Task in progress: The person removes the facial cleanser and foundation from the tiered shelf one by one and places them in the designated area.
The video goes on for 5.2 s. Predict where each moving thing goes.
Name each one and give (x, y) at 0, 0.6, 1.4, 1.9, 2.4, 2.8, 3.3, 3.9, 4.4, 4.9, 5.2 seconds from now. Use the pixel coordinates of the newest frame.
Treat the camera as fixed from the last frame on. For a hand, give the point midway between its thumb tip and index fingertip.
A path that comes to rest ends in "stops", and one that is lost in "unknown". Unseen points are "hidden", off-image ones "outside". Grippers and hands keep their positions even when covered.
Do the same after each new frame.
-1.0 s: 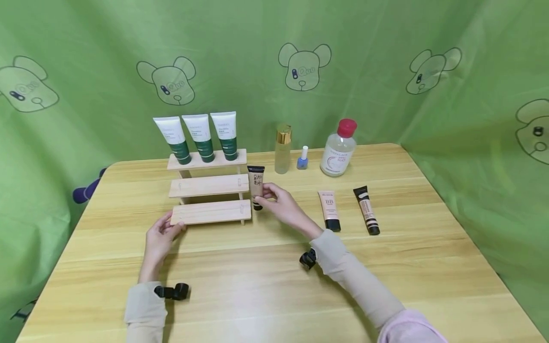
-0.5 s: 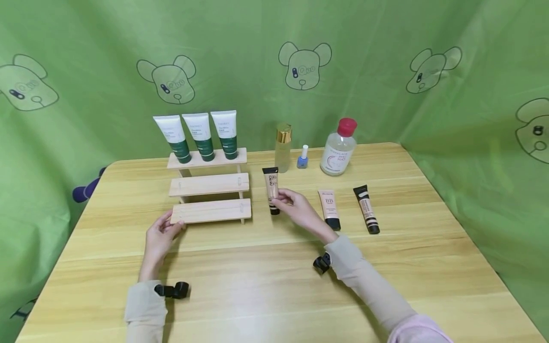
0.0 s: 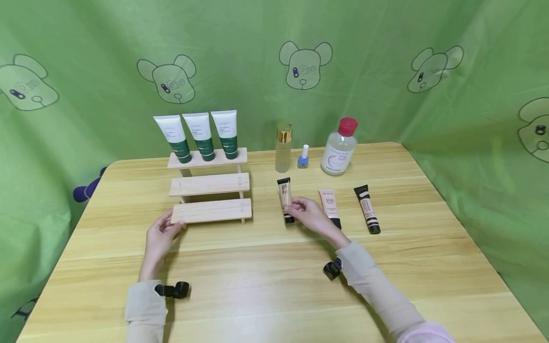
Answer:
small beige foundation tube with black cap: (286, 199) (291, 205) (294, 205) stops
right hand: (300, 205) (305, 210) (306, 212) (311, 210) (314, 209) (316, 210) (306, 202) (281, 184) (261, 166) (254, 153) (252, 149)

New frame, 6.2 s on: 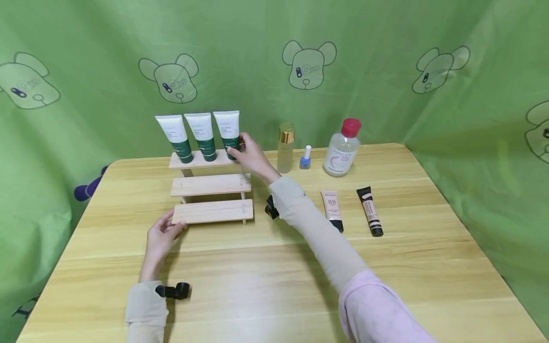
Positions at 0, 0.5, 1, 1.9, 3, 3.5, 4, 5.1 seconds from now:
white and green facial cleanser tube: (229, 134) (233, 136) (246, 140) (280, 164) (333, 188) (350, 209) (365, 225) (391, 268)
right hand: (246, 142) (248, 144) (260, 149) (291, 172) (342, 196) (361, 217) (376, 234) (412, 280)

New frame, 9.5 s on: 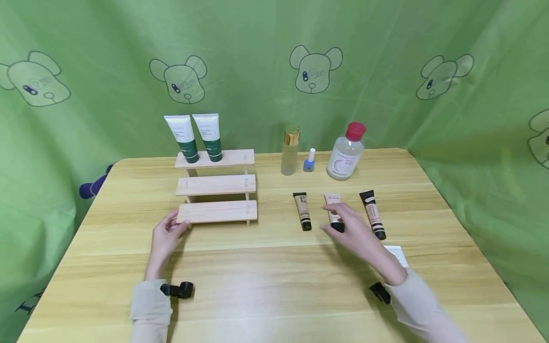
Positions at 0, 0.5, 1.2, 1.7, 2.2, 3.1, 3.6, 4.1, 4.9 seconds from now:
right hand: (335, 216) (300, 201) (270, 179) (257, 169) (245, 158) (234, 146) (230, 145) stops

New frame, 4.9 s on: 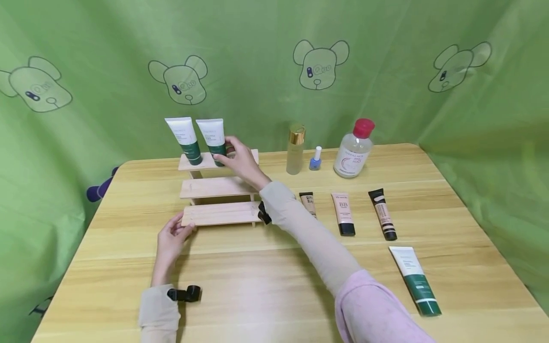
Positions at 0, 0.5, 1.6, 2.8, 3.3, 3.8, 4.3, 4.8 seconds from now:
white and green facial cleanser tube: (214, 142) (219, 149) (245, 170) (302, 204) (322, 219) (338, 238) (352, 254) (357, 263)
right hand: (232, 148) (236, 155) (260, 176) (315, 210) (334, 227) (350, 244) (364, 260) (371, 269)

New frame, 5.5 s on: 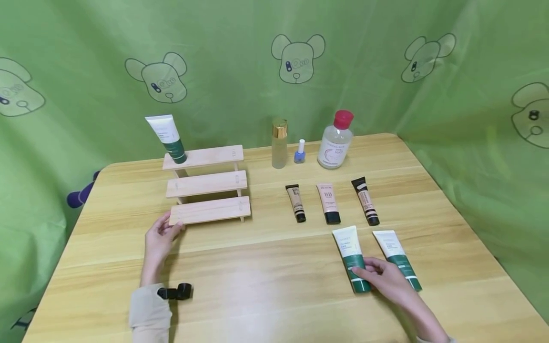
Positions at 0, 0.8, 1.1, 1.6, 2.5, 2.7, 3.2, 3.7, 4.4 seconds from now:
right hand: (369, 261) (367, 263) (369, 262) (371, 260) (372, 250) (368, 245) (341, 225) (309, 210) (256, 185)

